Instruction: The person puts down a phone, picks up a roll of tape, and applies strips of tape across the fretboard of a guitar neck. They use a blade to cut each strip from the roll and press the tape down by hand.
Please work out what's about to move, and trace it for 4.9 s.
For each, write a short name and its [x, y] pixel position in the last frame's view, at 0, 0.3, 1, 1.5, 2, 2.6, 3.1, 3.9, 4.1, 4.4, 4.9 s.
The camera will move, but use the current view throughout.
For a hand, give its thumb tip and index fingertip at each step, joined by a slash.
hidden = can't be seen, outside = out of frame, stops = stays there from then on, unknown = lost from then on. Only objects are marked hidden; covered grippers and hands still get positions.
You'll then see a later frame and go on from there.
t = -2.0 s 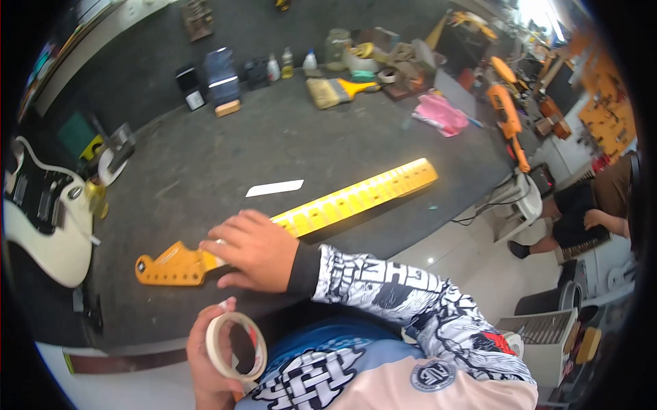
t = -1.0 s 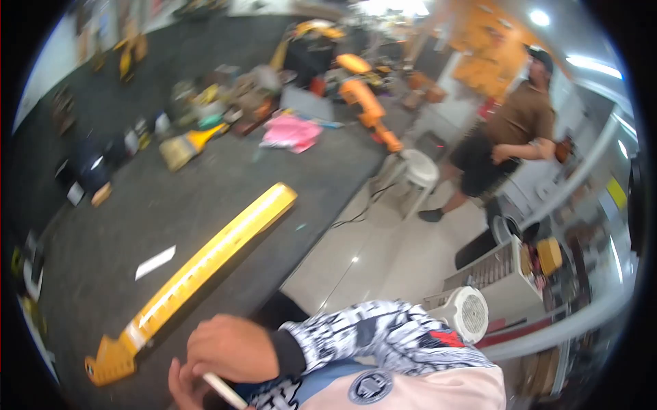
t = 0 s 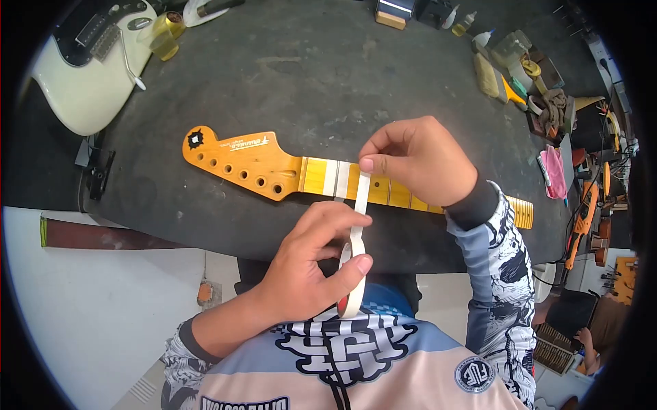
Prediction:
roll of white masking tape: [352, 279] [357, 273] [360, 247] [359, 244] [360, 241] [360, 240] [360, 240] [360, 241] [360, 242] [359, 243] [360, 247]
left hand: [363, 264]/[364, 219] [366, 251]/[366, 214] [362, 237]/[361, 214] [363, 236]/[362, 208] [361, 233]/[362, 209] [364, 229]/[363, 207] unknown
right hand: [365, 163]/[366, 162] [361, 157]/[360, 159] [363, 157]/[359, 139] [364, 155]/[363, 133] [362, 152]/[363, 130] [362, 153]/[363, 129] [361, 153]/[363, 129] [361, 152]/[364, 127] [361, 152]/[363, 126] [360, 152]/[363, 126] [361, 156]/[364, 133]

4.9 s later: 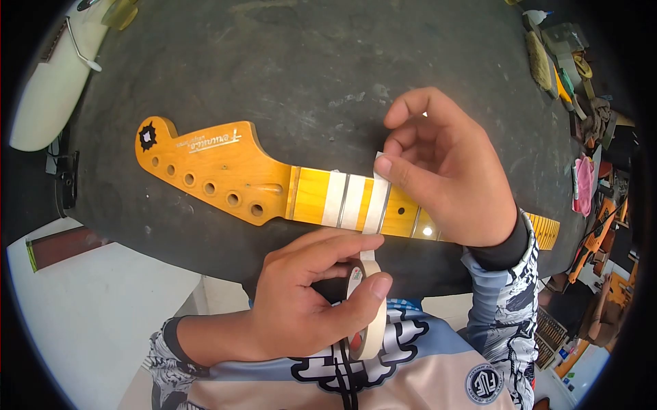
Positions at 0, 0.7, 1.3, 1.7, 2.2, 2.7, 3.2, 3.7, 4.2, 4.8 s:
snap-off utility blade: hidden [461, 136] [461, 136] [460, 133] [458, 132] [470, 136] [410, 256] [415, 253] [411, 255] [400, 261]
left hand: [376, 281]/[376, 238] [374, 269]/[381, 238] [376, 270]/[382, 243] [367, 261]/[378, 240] [389, 286]/[383, 259] [384, 316]/[386, 255] [377, 326]/[376, 255] [370, 327]/[368, 254] [368, 362]/[376, 262] [376, 363]/[370, 257]
right hand: [382, 165]/[390, 127] [379, 188]/[383, 171] [455, 135]/[460, 125] [467, 147]/[477, 128] [466, 147]/[473, 136] [481, 161]/[489, 148] [433, 273]/[439, 262] [442, 271]/[445, 254] [437, 274]/[439, 254] [440, 291]/[420, 254]

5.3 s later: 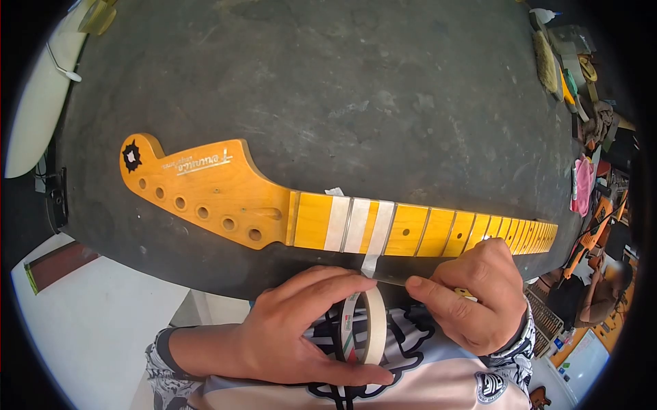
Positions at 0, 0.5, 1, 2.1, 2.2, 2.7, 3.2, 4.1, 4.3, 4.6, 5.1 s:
roll of white masking tape: [363, 327] [365, 326] [342, 352] [308, 381] [308, 381] [306, 378] [324, 387] [378, 385] [392, 381] [429, 382] [438, 398]
snap-off utility blade: [397, 283] [382, 274] hidden [457, 129] stops
left hand: [383, 372]/[371, 282] [381, 375]/[375, 280] [342, 400]/[353, 308] outside/[308, 331] outside/[307, 331] [302, 407]/[307, 336] outside/[308, 345] [381, 391]/[399, 352] [376, 383]/[381, 329] [379, 387]/[365, 369] [393, 403]/[460, 397]
right hand: [436, 311]/[419, 279] [423, 304]/[404, 272] [481, 241]/[485, 226] [374, 267]/[381, 227] [368, 280]/[373, 236] [357, 252]/[338, 228] [394, 328]/[439, 316] [410, 369]/[417, 366] outside [451, 408]/[461, 409] [479, 408]/[485, 403]

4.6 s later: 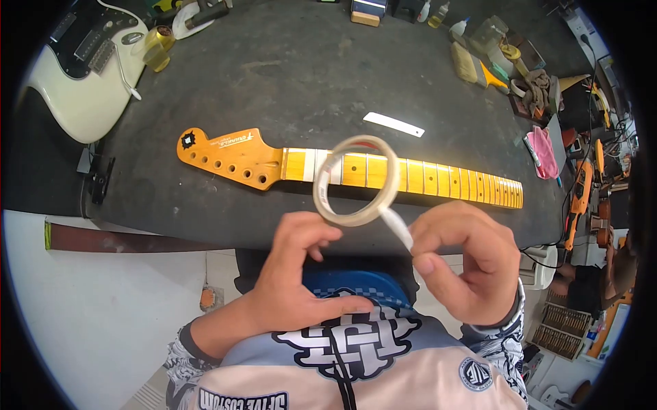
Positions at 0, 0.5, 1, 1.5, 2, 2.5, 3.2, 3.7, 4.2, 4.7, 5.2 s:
roll of white masking tape: [356, 180] [399, 245] [436, 302] [378, 284] [351, 247] [345, 241] [337, 225] stops
left hand: [363, 305]/[335, 248] [377, 310]/[391, 195] [424, 342]/[474, 242] [396, 320]/[388, 252] [378, 258]/[349, 204] [366, 263]/[361, 214] [364, 266]/[349, 192] [358, 268]/[349, 194] stops
right hand: [417, 255]/[424, 244] [458, 265]/[462, 260] [477, 282]/[485, 279] [433, 228]/[440, 223] [362, 148]/[364, 150] [352, 142]/[353, 145] stops

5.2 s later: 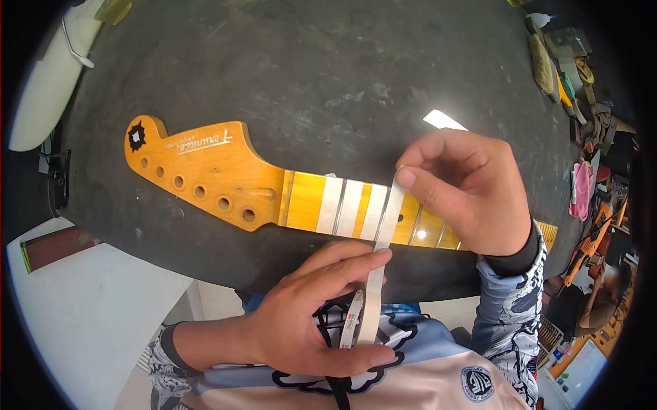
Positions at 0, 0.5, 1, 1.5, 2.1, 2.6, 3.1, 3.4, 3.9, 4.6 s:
roll of white masking tape: [360, 320] [360, 319] [362, 319] [362, 318] [360, 330] [357, 339] [354, 334] [357, 330] [341, 302] [359, 318]
snap-off utility blade: [449, 123] [449, 123] [449, 123] [449, 123] [449, 123] [449, 123] [449, 123] [449, 123] [447, 125] [504, 252]
right hand: [402, 176]/[404, 172] [401, 175]/[403, 172] [405, 176]/[408, 175] [401, 175]/[402, 173] [399, 176]/[398, 174] [425, 188]/[424, 171] [404, 200]/[400, 191] [482, 138]/[483, 120] [473, 146]/[477, 140] [505, 277]/[518, 272]

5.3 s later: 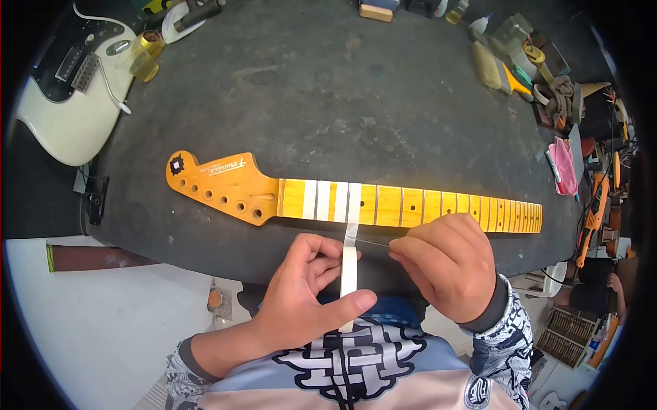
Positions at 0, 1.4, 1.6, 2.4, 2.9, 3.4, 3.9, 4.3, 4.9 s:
roll of white masking tape: [348, 289] [327, 314] [311, 323] [306, 329] [309, 336] [312, 344] [357, 336] [364, 337] [360, 346]
snap-off utility blade: [374, 243] [399, 189] [406, 143] stops
left hand: [367, 301]/[339, 250] [327, 363]/[323, 290] [310, 375]/[305, 299] [303, 374]/[302, 303] unknown
right hand: [409, 263]/[404, 245] [413, 193]/[416, 179] [414, 147]/[419, 132] [352, 229]/[357, 182] [356, 224]/[357, 183] [362, 257]/[357, 229] [383, 312]/[380, 286] [390, 300]/[391, 296] [412, 324]/[425, 312]

